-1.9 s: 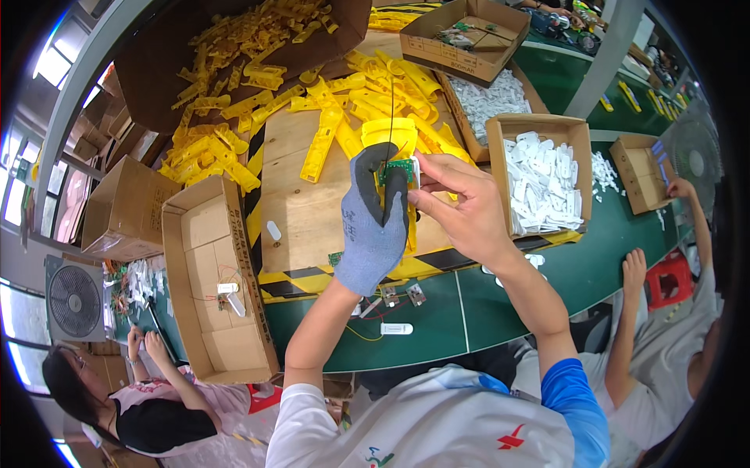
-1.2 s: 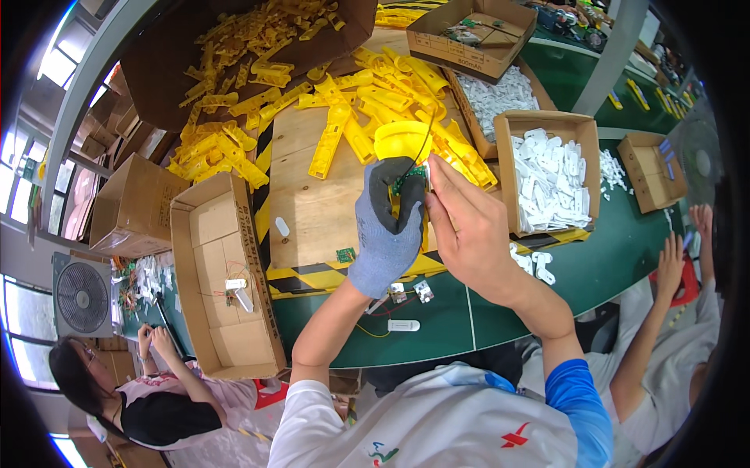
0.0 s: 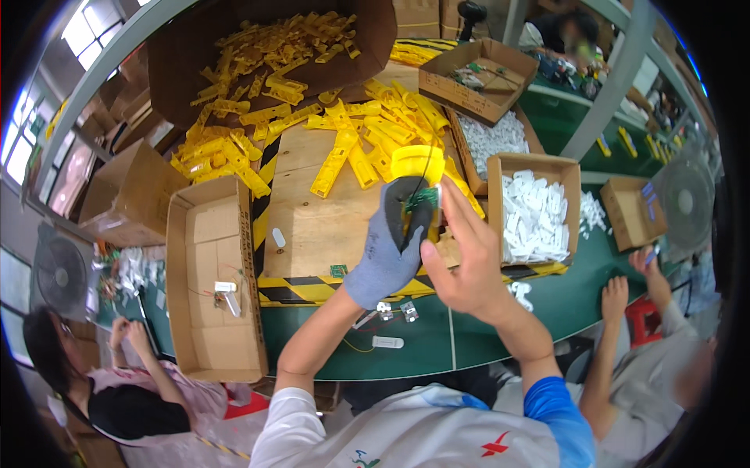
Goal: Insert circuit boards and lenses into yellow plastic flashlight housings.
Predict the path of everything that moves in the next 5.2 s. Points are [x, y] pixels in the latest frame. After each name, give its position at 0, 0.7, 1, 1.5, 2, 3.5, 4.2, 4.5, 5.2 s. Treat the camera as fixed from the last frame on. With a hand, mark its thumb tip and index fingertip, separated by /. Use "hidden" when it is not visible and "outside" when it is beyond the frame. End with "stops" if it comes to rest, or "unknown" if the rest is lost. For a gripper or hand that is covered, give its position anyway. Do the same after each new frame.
yellow flashlight housing: [417, 185] [572, 290] [566, 289] [566, 289] [566, 289] hidden hidden hidden hidden
green circuit board with wires: [422, 199] [575, 280] [568, 282] hidden hidden hidden hidden hidden hidden
yellow flashlight housing: [335, 161] [333, 153] [332, 150] [298, 175] [324, 171] [358, 169] [328, 178] [289, 172] [407, 184]
green circuit board with wires: hidden [385, 309] [385, 309] [442, 318] [435, 322] [407, 198] [440, 221] [443, 229] [419, 193]
left hand: [426, 215]/[420, 184] [345, 174]/[329, 155] [338, 168]/[319, 141] [328, 154]/[323, 139] [300, 143]/[327, 130] [382, 177]/[366, 150] [363, 186]/[330, 152] [321, 174]/[283, 148] [414, 208]/[405, 178]
right hand: [428, 246]/[441, 190] [569, 285]/[582, 273] [523, 303]/[534, 287] [455, 319]/[458, 313] [425, 327]/[433, 313] [419, 204]/[425, 185] [425, 221]/[438, 218] [438, 234]/[435, 219] [435, 186]/[438, 213]

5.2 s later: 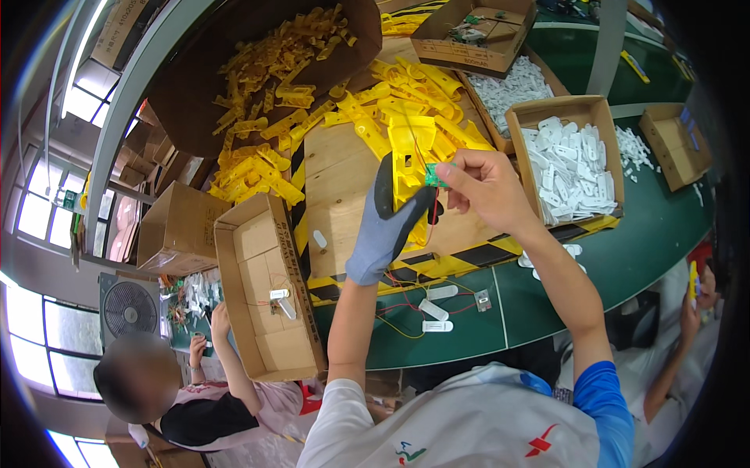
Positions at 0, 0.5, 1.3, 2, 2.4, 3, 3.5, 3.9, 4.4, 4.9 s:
yellow flashlight housing: [411, 173] [405, 179] [419, 191] [421, 196] [415, 195] [425, 205] [426, 213] [416, 217] [373, 210] [401, 192]
green circuit board with wires: [436, 175] [434, 173] [425, 176] [426, 175] [413, 175] [418, 179] [424, 182] [414, 189] [375, 190] [402, 178]
small white plastic piece: hidden hidden hidden hidden hidden hidden [545, 253] [528, 223] [450, 185] [447, 167]
left hand: [431, 193]/[418, 163] [423, 183]/[419, 169] [444, 200]/[438, 172] [433, 184]/[436, 173] [411, 174]/[427, 172] [415, 187]/[416, 173] [447, 174]/[435, 140] [439, 181]/[443, 165] [407, 178]/[403, 156] [427, 186]/[421, 158]
right hand: [443, 167]/[456, 194] [449, 174]/[449, 175] [445, 177]/[442, 169] [443, 175]/[443, 166] [438, 174]/[439, 176] [442, 179]/[447, 179] [545, 255]/[543, 243] [529, 228]/[520, 223] [437, 185]/[447, 187] [436, 188]/[445, 158]

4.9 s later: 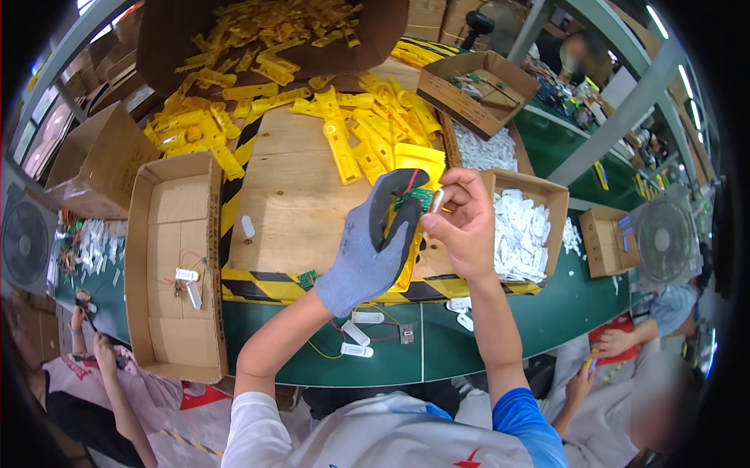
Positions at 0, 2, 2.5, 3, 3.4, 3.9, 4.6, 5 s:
yellow flashlight housing: [412, 214] [471, 213] [450, 223] [541, 269] [554, 321] [567, 360] stops
green circuit board with wires: [416, 200] [416, 199] [415, 196] [459, 247] [551, 318] [555, 324] hidden hidden
small white plastic piece: [437, 202] [417, 200] [414, 200] hidden hidden hidden hidden hidden
yellow flashlight housing: hidden hidden hidden [388, 178] [374, 173] [361, 226] [374, 195] [359, 186]
green circuit board with wires: [407, 333] [407, 333] [407, 333] [407, 333] [407, 333] [409, 335] [416, 348] [395, 338]
left hand: [410, 213]/[412, 184] [394, 209]/[396, 184] [391, 194]/[388, 172] [409, 287]/[419, 240] [385, 212]/[387, 185] [363, 233]/[353, 185] [390, 209]/[383, 177] [373, 173]/[370, 159]
right hand: [419, 218]/[438, 194] [415, 229]/[421, 191] [402, 249]/[419, 184] [450, 287]/[469, 233] [542, 326]/[562, 318] [412, 341]/[416, 324] [421, 353]/[420, 337] [409, 355]/[398, 349]

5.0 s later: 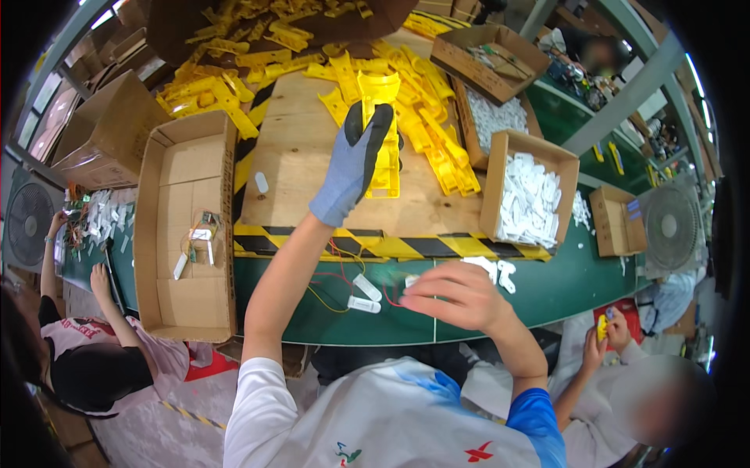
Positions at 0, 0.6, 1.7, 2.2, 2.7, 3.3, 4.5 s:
yellow flashlight housing: [381, 132] [341, 93] [344, 143] [388, 126] [389, 138] [309, 103] [402, 161]
green circuit board with wires: [412, 288] [529, 156] [500, 231] [479, 234] [503, 245] [490, 174] [441, 146]
left hand: [394, 121]/[390, 111] [365, 108]/[343, 85] [371, 161]/[310, 116] [369, 128]/[375, 109] [373, 126]/[382, 115] [296, 92]/[302, 88] [417, 162]/[411, 149]
right hand: [426, 306]/[417, 299] [518, 154]/[520, 133] [433, 152]/[445, 148] [439, 147]/[433, 132] [461, 141]/[413, 132] [445, 162]/[448, 114] [438, 137]/[424, 137]

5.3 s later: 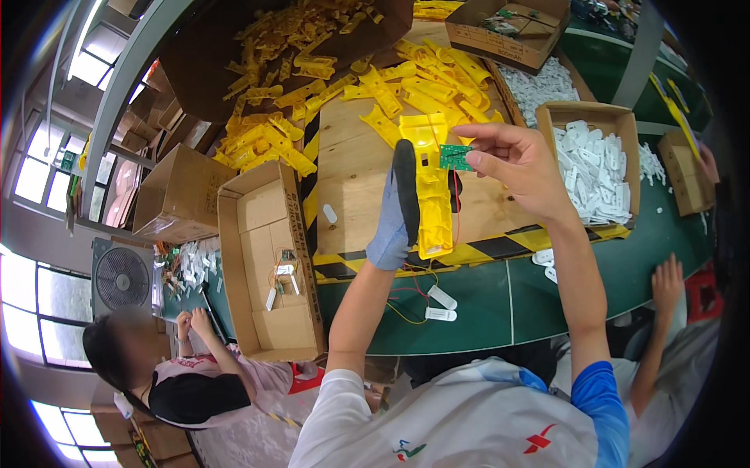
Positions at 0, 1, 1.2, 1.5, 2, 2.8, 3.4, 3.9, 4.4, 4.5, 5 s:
yellow flashlight housing: [430, 184] [435, 184] [437, 183] [438, 186] [440, 186] [433, 182] [441, 198] [466, 203] [493, 208] [490, 205] [480, 208]
green circuit board with wires: [457, 158] [443, 164] [441, 168] [442, 164] [444, 162] [432, 159] [441, 173] [465, 178] [494, 196] [493, 194] [485, 196]
small white plastic piece: hidden hidden hidden hidden hidden hidden hidden [556, 270] [523, 192] [514, 186] [511, 194]
left hand: [407, 146]/[441, 153] [401, 144]/[438, 151] [404, 146]/[439, 150] [406, 147]/[443, 153] [414, 152]/[449, 153] [422, 157]/[435, 143] [443, 169]/[448, 162] [482, 178]/[483, 169] [494, 201]/[490, 156] [493, 197]/[491, 156] [486, 196]/[492, 165]
right hand: [470, 159]/[459, 142] [458, 162]/[450, 154] [455, 163]/[447, 156] [456, 160]/[448, 150] [458, 159]/[452, 147] [453, 164]/[453, 164] [461, 177]/[463, 182] [561, 276]/[564, 268] [529, 195]/[527, 189] [516, 186]/[512, 180] [508, 207]/[508, 178]

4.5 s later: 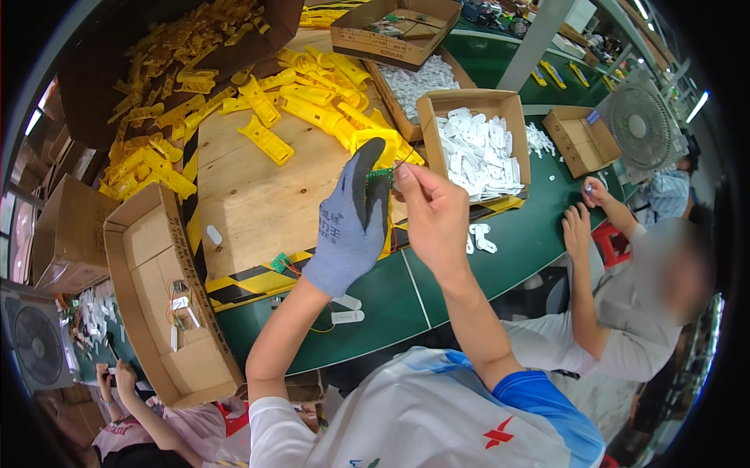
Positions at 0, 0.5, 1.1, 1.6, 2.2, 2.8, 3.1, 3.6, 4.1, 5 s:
yellow flashlight housing: [379, 191] [369, 196] [371, 197] [376, 194] [385, 192] [486, 246] [544, 218] [553, 229] [553, 229] hidden
green circuit board with wires: [380, 179] [372, 182] [377, 179] [378, 180] [392, 184] [491, 247] [546, 218] [553, 217] hidden hidden
yellow flashlight housing: [314, 117] [314, 117] [314, 117] [314, 117] [314, 117] [314, 117] [314, 117] [314, 117] [305, 118] [308, 162]
green circuit board with wires: [281, 262] [281, 262] [281, 262] [281, 262] [281, 262] [281, 262] [281, 262] [281, 262] [281, 262] [365, 234]
left hand: [379, 186]/[374, 145] [372, 186]/[375, 154] [384, 185]/[380, 164] [386, 185]/[379, 166] [393, 193]/[389, 173] [461, 305]/[453, 255] [301, 320]/[277, 301] [295, 300]/[287, 294] [342, 150]/[336, 124] [338, 197]/[337, 183]
right hand: [401, 172]/[396, 168] [397, 194]/[392, 168] [396, 195]/[401, 164] [396, 202]/[398, 169] [404, 207]/[406, 174] [485, 265]/[490, 227] [537, 223]/[557, 205] [354, 295]/[358, 278] [344, 307]/[346, 294] [393, 228]/[380, 226]

